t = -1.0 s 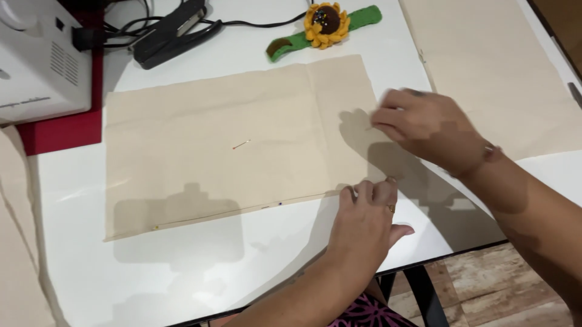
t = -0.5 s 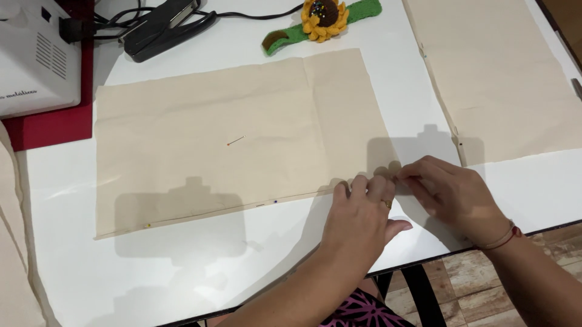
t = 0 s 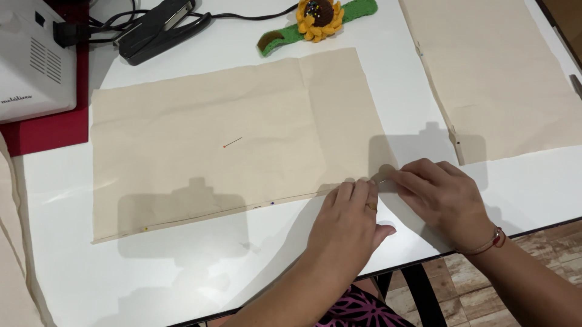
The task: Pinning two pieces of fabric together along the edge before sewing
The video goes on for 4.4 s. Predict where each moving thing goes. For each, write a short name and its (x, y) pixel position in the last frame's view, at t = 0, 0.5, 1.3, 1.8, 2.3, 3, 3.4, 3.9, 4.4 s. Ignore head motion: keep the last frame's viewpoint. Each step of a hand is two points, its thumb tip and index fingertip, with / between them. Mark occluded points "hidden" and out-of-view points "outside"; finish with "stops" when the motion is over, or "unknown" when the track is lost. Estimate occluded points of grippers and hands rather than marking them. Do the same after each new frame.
red-headed sewing pin: (232, 143) (232, 143) (232, 143) (232, 143) (232, 143) (237, 140) (279, 64) outside hidden
dark-headed sewing pin: (383, 180) (382, 181) (379, 180) (370, 177) (381, 181) hidden hidden (361, 188) (361, 188)
left hand: (393, 230)/(370, 183) (394, 231)/(370, 183) (395, 248)/(364, 229) (391, 236)/(358, 228) (388, 231)/(357, 234) (270, 281)/(257, 261) (245, 261)/(227, 254) unknown
right hand: (396, 182)/(391, 171) (399, 183)/(392, 176) (385, 173)/(382, 175) (382, 169)/(377, 173) (397, 194)/(387, 177) (248, 144)/(242, 139) (231, 95)/(237, 103) outside (275, 86)/(284, 56)

